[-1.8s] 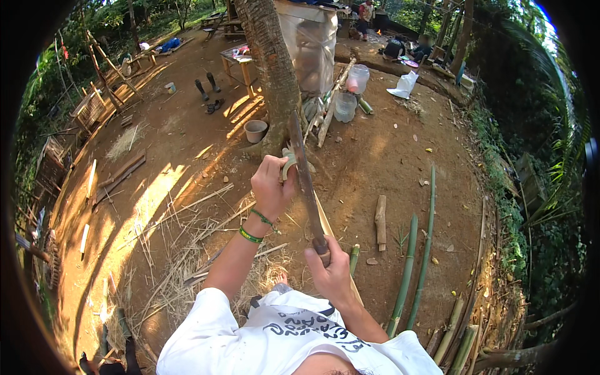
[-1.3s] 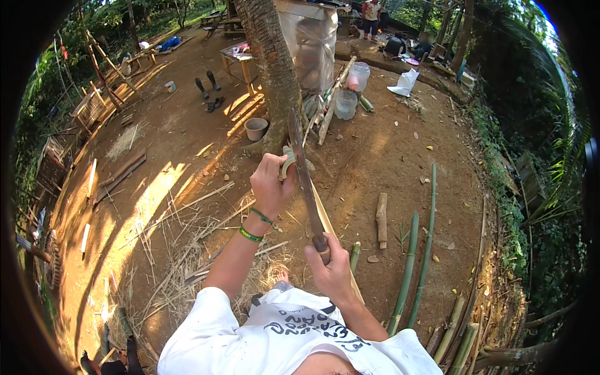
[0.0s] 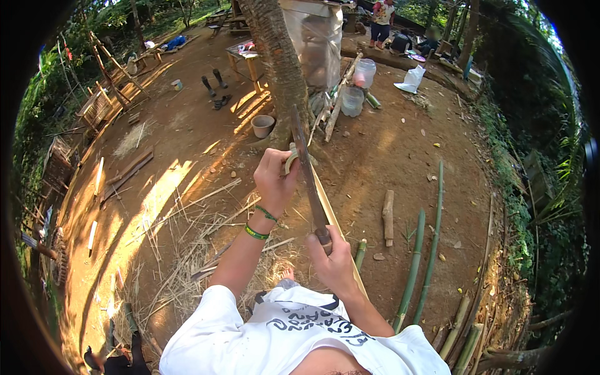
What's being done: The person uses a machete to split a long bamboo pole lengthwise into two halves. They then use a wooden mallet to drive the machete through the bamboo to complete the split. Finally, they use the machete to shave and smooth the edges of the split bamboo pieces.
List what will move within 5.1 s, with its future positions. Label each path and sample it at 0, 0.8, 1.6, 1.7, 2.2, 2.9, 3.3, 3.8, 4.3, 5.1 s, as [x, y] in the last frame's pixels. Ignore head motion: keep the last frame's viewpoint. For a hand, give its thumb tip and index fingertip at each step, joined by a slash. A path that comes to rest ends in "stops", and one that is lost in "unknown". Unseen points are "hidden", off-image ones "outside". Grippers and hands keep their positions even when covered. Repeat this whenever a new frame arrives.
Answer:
machete with wooden handle: [308, 178] [318, 191] [313, 189] [314, 189] [313, 191] [306, 195] [305, 189] [316, 186] [319, 185] [338, 189]
green split bamboo half: [292, 157] [306, 164] [306, 168] [306, 167] [304, 169] [307, 169] [309, 166] [308, 158] [317, 156] [336, 153]
left hand: [298, 158]/[288, 157] [304, 173]/[298, 162] [303, 175]/[297, 165] [302, 175]/[297, 166] [297, 178]/[292, 168] [297, 192]/[296, 184] [294, 184]/[296, 174] [301, 176]/[303, 164] [308, 175]/[312, 163] [325, 175]/[327, 162]
right hand: [310, 237]/[316, 239] [318, 244]/[324, 247] [317, 248]/[324, 249] [318, 248]/[325, 249] [319, 248]/[327, 250] [314, 253]/[322, 254] [310, 248]/[318, 248] [308, 248]/[313, 251] [309, 245]/[318, 244] [314, 246]/[316, 247]

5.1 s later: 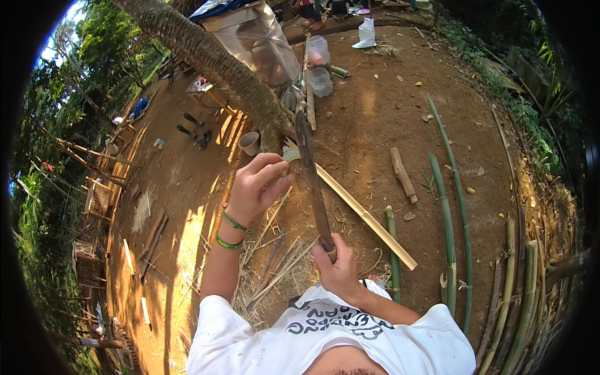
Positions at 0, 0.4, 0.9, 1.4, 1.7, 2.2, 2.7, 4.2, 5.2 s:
machete with wooden handle: [313, 184] [310, 181] [301, 186] [307, 183] [308, 183] [312, 183] [303, 185] [301, 185] [290, 195]
green split bamboo half: [291, 154] [292, 155] [289, 159] [287, 158] [286, 158] [287, 159] [287, 160] [274, 162] [265, 177]
left hand: [291, 178]/[286, 166] [292, 177]/[286, 163] [286, 179]/[283, 160] [289, 180]/[281, 162] [290, 181]/[277, 165] [295, 188]/[282, 167] [291, 181]/[282, 163] [276, 183]/[269, 165] [271, 195]/[263, 177]

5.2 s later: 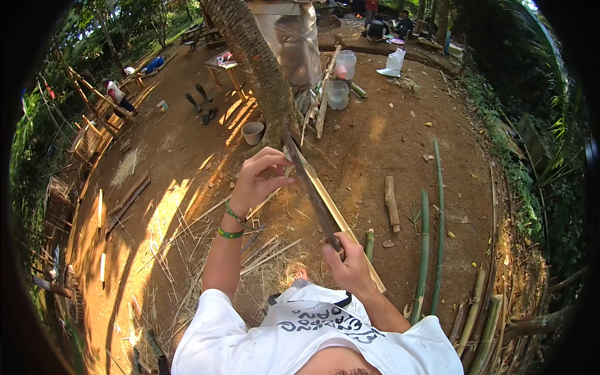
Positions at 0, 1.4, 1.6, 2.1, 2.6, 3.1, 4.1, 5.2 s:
machete with wooden handle: [310, 187] [313, 188] [313, 186] [316, 186] [317, 184] [324, 183] [323, 188] [326, 191]
green split bamboo half: [292, 164] [299, 162] [298, 161] [303, 158] [303, 156] [304, 153] [313, 154] [320, 157]
left hand: [291, 183]/[290, 163] [297, 180]/[295, 159] [299, 178]/[297, 159] [302, 179]/[300, 159] [302, 177]/[301, 158] [302, 176]/[302, 159] [304, 176]/[306, 158] [314, 175]/[315, 158]
right hand: [322, 246]/[326, 247] [326, 239]/[331, 245] [326, 238]/[333, 242] [330, 241]/[336, 243] [331, 239]/[335, 242] [328, 246]/[329, 248] [308, 251]/[309, 252] [303, 254]/[303, 250]

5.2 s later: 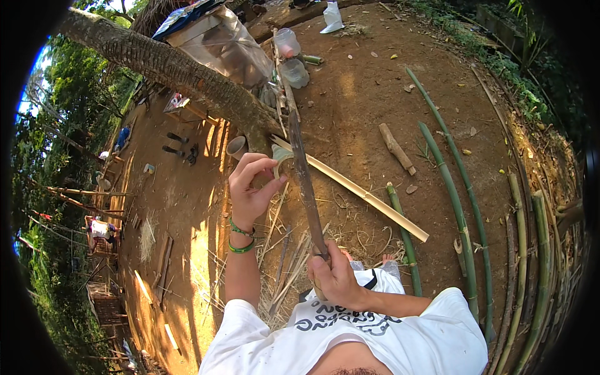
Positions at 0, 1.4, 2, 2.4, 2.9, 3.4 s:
machete with wooden handle: [306, 186] [291, 195] [306, 191] [292, 186] [299, 183] [302, 181]
green split bamboo half: [281, 157] [279, 164] [287, 158] [290, 154] [287, 154] [267, 159]
left hand: [285, 177]/[276, 161] [277, 189]/[269, 171] [288, 181]/[282, 163] [285, 179]/[277, 160] [284, 178]/[276, 158] [278, 180]/[269, 163]
right hand: [310, 260]/[312, 253] [305, 258]/[314, 250] [298, 254]/[298, 251] [287, 254]/[290, 250] [299, 250]/[300, 247] [328, 237]/[331, 242]

